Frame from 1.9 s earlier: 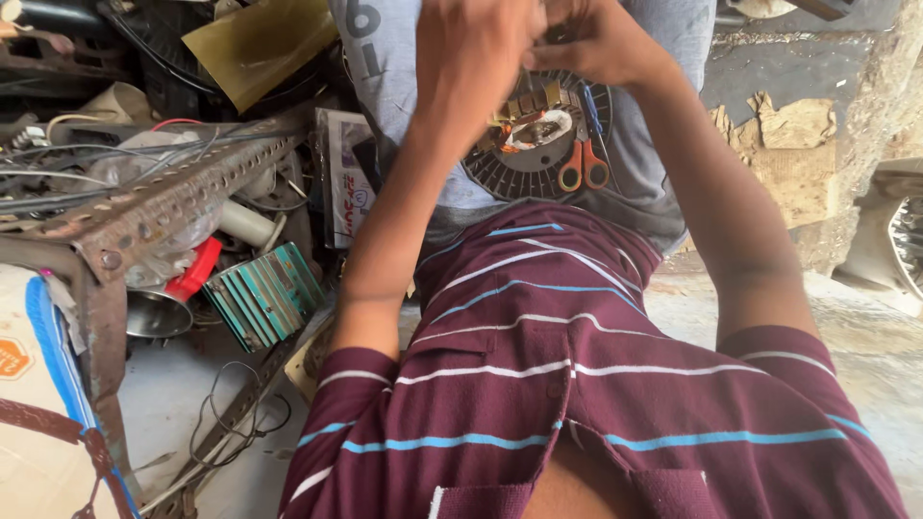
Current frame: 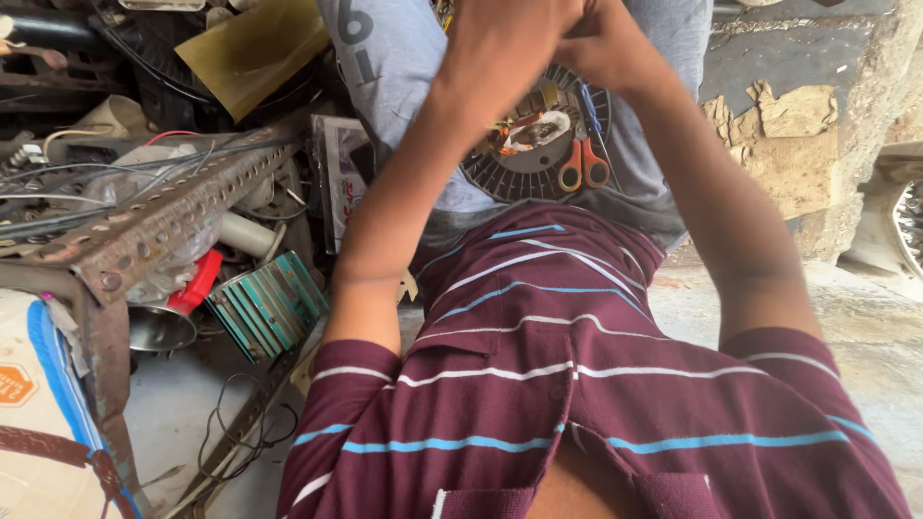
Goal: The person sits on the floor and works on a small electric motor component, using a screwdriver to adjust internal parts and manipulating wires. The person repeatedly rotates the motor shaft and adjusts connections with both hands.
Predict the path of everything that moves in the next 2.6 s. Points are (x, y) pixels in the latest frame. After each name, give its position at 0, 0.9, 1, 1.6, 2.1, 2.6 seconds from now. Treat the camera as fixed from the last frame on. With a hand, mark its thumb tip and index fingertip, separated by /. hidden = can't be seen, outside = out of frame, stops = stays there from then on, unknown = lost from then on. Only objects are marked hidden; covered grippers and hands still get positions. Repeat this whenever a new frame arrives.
small motor stator with copper windings: (531, 118) (531, 118) (531, 118) (523, 126) (523, 124) (549, 127)
right hand: (533, 52)/(528, 29) (548, 51)/(563, 37) (552, 40)/(544, 21) (531, 163)/(527, 132) (528, 189)/(518, 139) (544, 72)/(542, 57)

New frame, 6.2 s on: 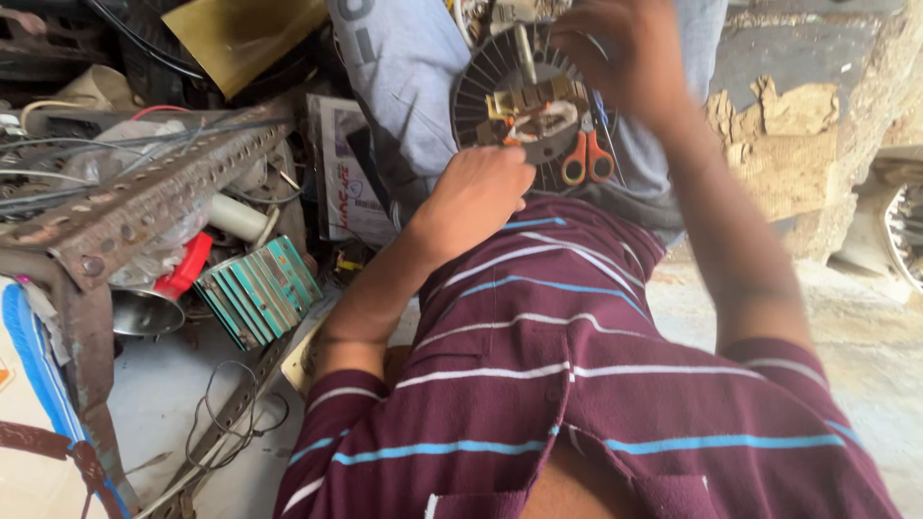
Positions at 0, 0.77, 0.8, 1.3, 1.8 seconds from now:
small motor stator with copper windings: (532, 120) (560, 113) (559, 113) (532, 112) (540, 107)
left hand: (522, 189)/(510, 191) (565, 53)/(562, 33) (557, 85)/(550, 77) (504, 37)/(489, 40) (544, 134)/(533, 130)
right hand: (562, 62)/(561, 57) (548, 33)/(549, 14) (550, 45)/(548, 30) (539, 164)/(535, 127) (557, 63)/(550, 61)

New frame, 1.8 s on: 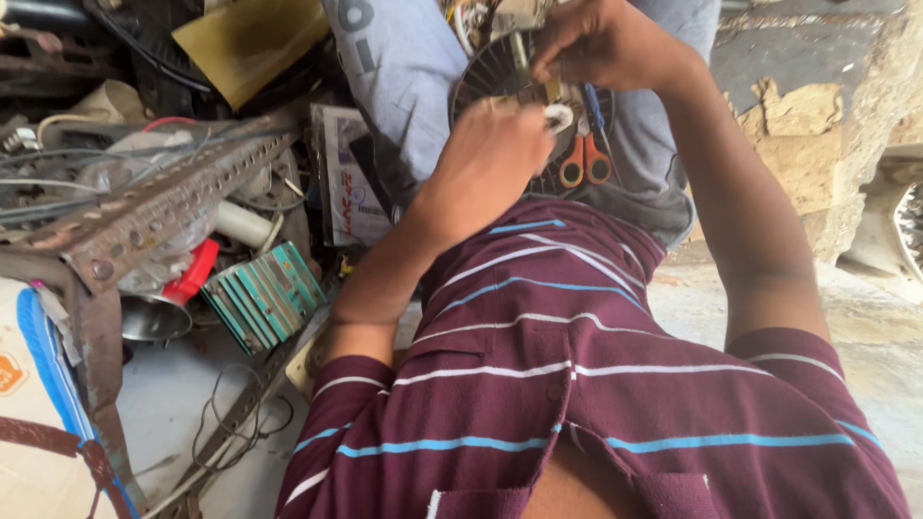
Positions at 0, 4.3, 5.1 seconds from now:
left hand: (544, 139)/(534, 135) (556, 35)/(550, 33) unknown
right hand: (556, 69)/(549, 67) (545, 45)/(540, 29) (544, 42)/(552, 22)

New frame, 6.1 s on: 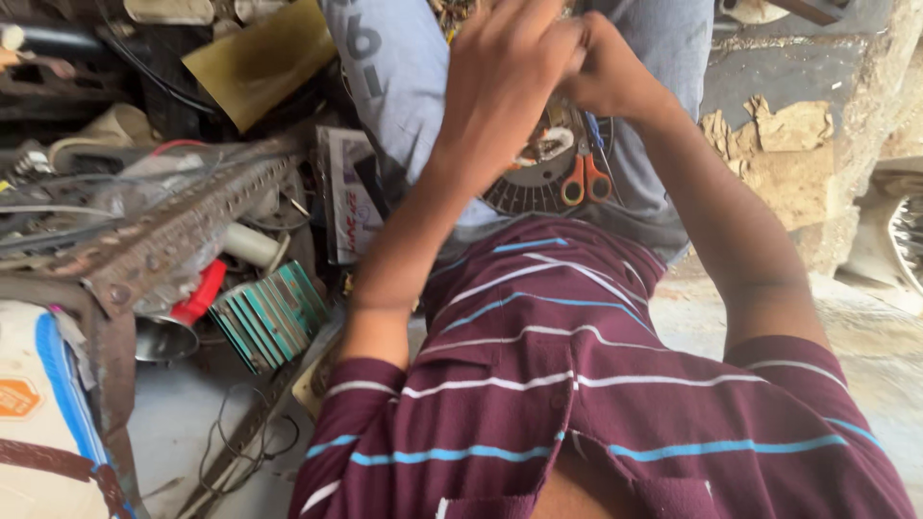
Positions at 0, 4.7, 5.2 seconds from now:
small motor stator with copper windings: (548, 140) (529, 133) (530, 132)
right hand: (540, 81)/(542, 73) (533, 179)/(527, 150) (537, 179)/(532, 156)

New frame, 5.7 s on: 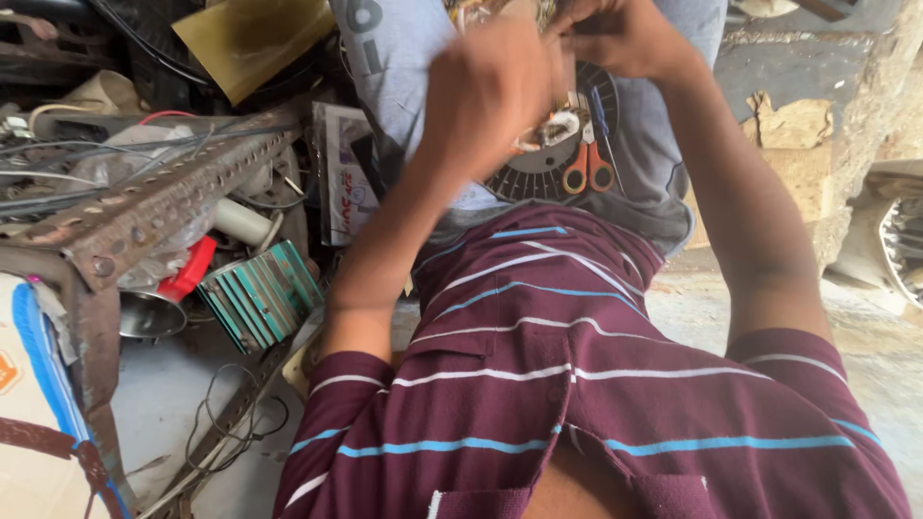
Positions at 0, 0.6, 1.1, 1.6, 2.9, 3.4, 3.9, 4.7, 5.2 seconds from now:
left hand: (558, 117)/(533, 119) (510, 71)/(492, 63) unknown
right hand: (552, 53)/(546, 44) (539, 175)/(538, 139) (532, 32)/(533, 32) (545, 47)/(548, 41) (561, 37)/(551, 20) (544, 170)/(544, 142) (559, 75)/(556, 67) (544, 55)/(557, 38) (561, 162)/(546, 146)

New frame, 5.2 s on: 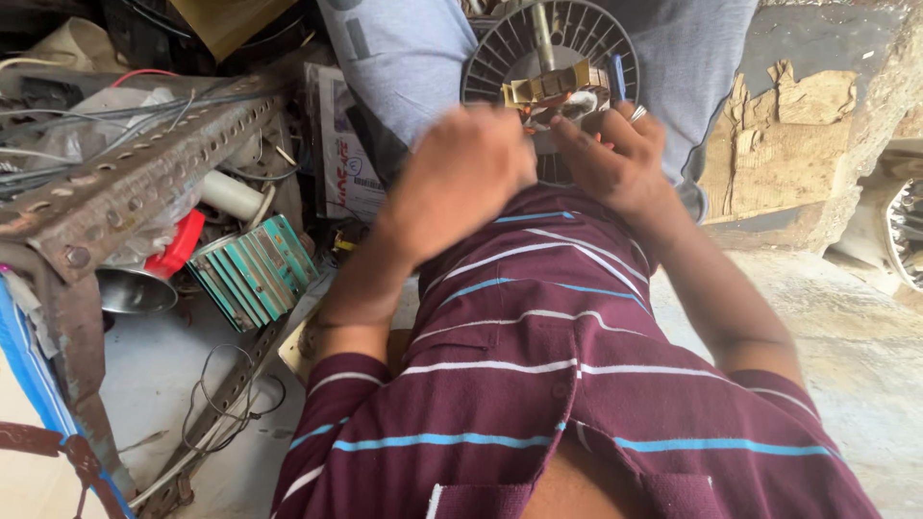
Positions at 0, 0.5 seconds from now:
small motor stator with copper windings: (554, 98) (572, 107)
left hand: (520, 153)/(505, 156) (573, 68)/(569, 53)
right hand: (572, 133)/(557, 116) (566, 25)/(566, 6)

